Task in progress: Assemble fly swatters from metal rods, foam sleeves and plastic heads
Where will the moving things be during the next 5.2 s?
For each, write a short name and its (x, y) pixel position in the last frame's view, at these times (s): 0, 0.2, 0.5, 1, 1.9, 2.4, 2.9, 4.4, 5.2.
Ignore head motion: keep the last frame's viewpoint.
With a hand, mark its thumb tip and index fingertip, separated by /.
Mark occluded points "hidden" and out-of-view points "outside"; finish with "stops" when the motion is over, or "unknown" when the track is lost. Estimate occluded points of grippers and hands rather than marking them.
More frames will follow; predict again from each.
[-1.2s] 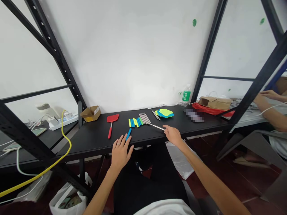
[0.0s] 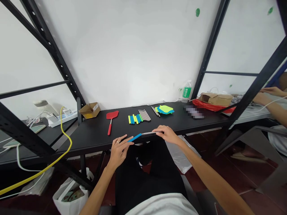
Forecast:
blue foam sleeve: (135, 138) (136, 139) (140, 137) (147, 132) (140, 138) (143, 139) (144, 141) (147, 143) (138, 138)
metal rod: (150, 133) (150, 135) (156, 133) (167, 129) (158, 132) (158, 133) (159, 135) (161, 140) (160, 132)
left hand: (128, 144)/(134, 143) (128, 144)/(133, 145) (134, 142)/(138, 138) (148, 134)/(150, 131) (147, 140)/(149, 135) (149, 140)/(149, 136) (150, 141)/(150, 136) (155, 143)/(149, 148) (145, 138)/(145, 135)
right hand: (157, 132)/(152, 131) (157, 134)/(152, 133) (158, 134)/(152, 132) (163, 132)/(159, 126) (166, 132)/(163, 129) (167, 131)/(164, 133) (167, 129)/(174, 140) (160, 142)/(160, 146) (170, 132)/(169, 135)

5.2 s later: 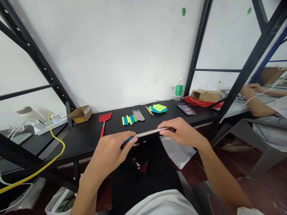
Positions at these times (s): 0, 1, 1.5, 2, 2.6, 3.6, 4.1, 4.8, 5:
blue foam sleeve: (128, 141) (130, 144) (126, 145) (122, 147) (120, 146) (130, 142) (129, 141) (133, 145) (134, 145)
metal rod: (150, 133) (149, 137) (148, 135) (147, 135) (146, 133) (144, 138) (143, 138) (152, 139) (157, 138)
left hand: (135, 140)/(136, 137) (137, 143)/(137, 145) (134, 142)/(134, 147) (133, 143)/(131, 149) (130, 143)/(130, 148) (133, 144)/(133, 145) (134, 143)/(134, 143) (142, 146)/(142, 143) (142, 145)/(143, 143)
right hand: (160, 132)/(160, 135) (153, 138)/(152, 137) (152, 134)/(150, 133) (153, 130)/(151, 130) (154, 130)/(153, 129) (150, 137)/(149, 138) (148, 140)/(147, 140) (147, 142)/(161, 143) (150, 141)/(166, 141)

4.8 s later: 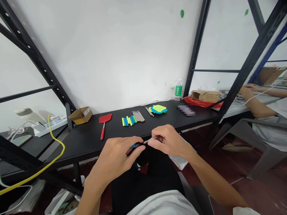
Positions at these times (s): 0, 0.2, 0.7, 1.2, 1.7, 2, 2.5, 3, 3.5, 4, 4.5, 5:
blue foam sleeve: (134, 146) (134, 146) (130, 144) (131, 142) (133, 141) (131, 145) (132, 146) (132, 144) (132, 144) (131, 142) (115, 133) (114, 137)
metal rod: (152, 140) (157, 139) (161, 135) (168, 131) (171, 133) (171, 130) (166, 136) (164, 136) (162, 136) (158, 136) (114, 108) (106, 111)
left hand: (142, 147)/(143, 144) (142, 146)/(143, 144) (134, 141)/(140, 137) (131, 141)/(139, 134) (135, 141)/(140, 138) (139, 146)/(133, 152) (140, 143)/(132, 151) (138, 142)/(135, 147) (136, 141)/(135, 147) (140, 137)/(130, 147) (125, 125)/(115, 136) (123, 124)/(113, 135)
right hand: (147, 143)/(161, 144) (150, 142)/(166, 141) (155, 138)/(167, 141) (158, 130)/(164, 140) (177, 119)/(164, 129) (182, 119)/(167, 128) (175, 128)/(163, 137) (167, 130)/(157, 133) (163, 132)/(154, 134) (158, 134)/(150, 134) (159, 129)/(151, 122) (158, 129)/(150, 123)

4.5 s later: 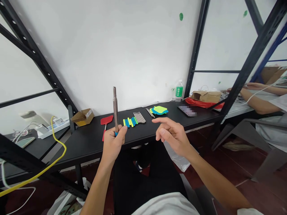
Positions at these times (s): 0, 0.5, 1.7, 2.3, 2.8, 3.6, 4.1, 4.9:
blue foam sleeve: (117, 134) (116, 138) (129, 140) (130, 140) (127, 138) (122, 136) stops
metal rod: (115, 110) (108, 113) (146, 132) (146, 129) (134, 121) (137, 125) stops
blue swatter head: hidden hidden hidden hidden hidden (160, 112) (160, 109) (167, 109)
yellow-green swatter head: (160, 109) (160, 109) (160, 109) (160, 109) (160, 109) (160, 109) (157, 109) (143, 108)
left hand: (126, 127)/(117, 138) (124, 125)/(115, 136) (135, 138)/(130, 146) (139, 135)/(138, 137) (126, 130)/(127, 134) (131, 131)/(131, 131) stops
right hand: (160, 131)/(152, 123) (159, 131)/(151, 124) (160, 126)/(160, 128) (158, 124)/(157, 125) (162, 125)/(162, 122) (160, 119)/(160, 113) (162, 118)/(162, 110) (170, 117)/(170, 111)

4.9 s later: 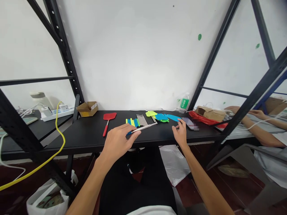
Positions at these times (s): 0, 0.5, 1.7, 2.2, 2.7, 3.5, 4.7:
blue foam sleeve: (129, 133) (128, 134) (119, 129) (119, 130) (119, 130) (119, 130) (122, 133)
metal rod: (145, 127) (144, 128) (136, 122) (136, 122) (136, 122) (136, 123) (137, 126)
blue swatter head: (172, 118) (170, 112) (167, 115) (167, 116) (167, 116) (168, 116) (167, 119)
left hand: (139, 132)/(137, 132) (138, 132)/(136, 132) (131, 127)/(128, 128) (131, 127)/(128, 127) (131, 128)/(128, 127) (131, 128)/(128, 127) (132, 131)/(130, 129)
right hand: (174, 126)/(174, 121) (174, 122)/(173, 117) (177, 127)/(175, 126) (178, 128)/(175, 124) (179, 128)/(176, 125) (180, 128)/(177, 125) (178, 128)/(177, 129)

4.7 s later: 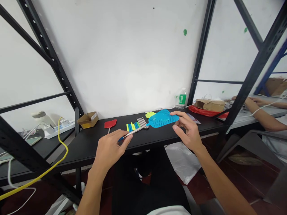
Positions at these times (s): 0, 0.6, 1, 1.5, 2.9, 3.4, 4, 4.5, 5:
blue foam sleeve: (121, 140) (120, 140) (120, 140) (120, 140) (121, 142) (110, 141) hidden hidden hidden
metal rod: (135, 131) (135, 131) (135, 131) (135, 132) (139, 136) (136, 134) (130, 134) (130, 136) (130, 136)
blue swatter head: (163, 119) (162, 119) (162, 119) (161, 120) (164, 129) (161, 127) (158, 129) (159, 133) (160, 133)
left hand: (130, 137)/(129, 135) (130, 137)/(129, 135) (130, 137)/(129, 135) (129, 137)/(128, 135) (132, 140)/(132, 136) (129, 137)/(128, 136) (124, 138)/(124, 135) stops
right hand: (174, 126)/(174, 128) (174, 126)/(175, 130) (173, 127)/(174, 130) (173, 127)/(174, 131) (170, 129)/(166, 132) (167, 133)/(162, 128) (173, 137)/(167, 120) (172, 147)/(166, 118) (174, 148)/(167, 120)

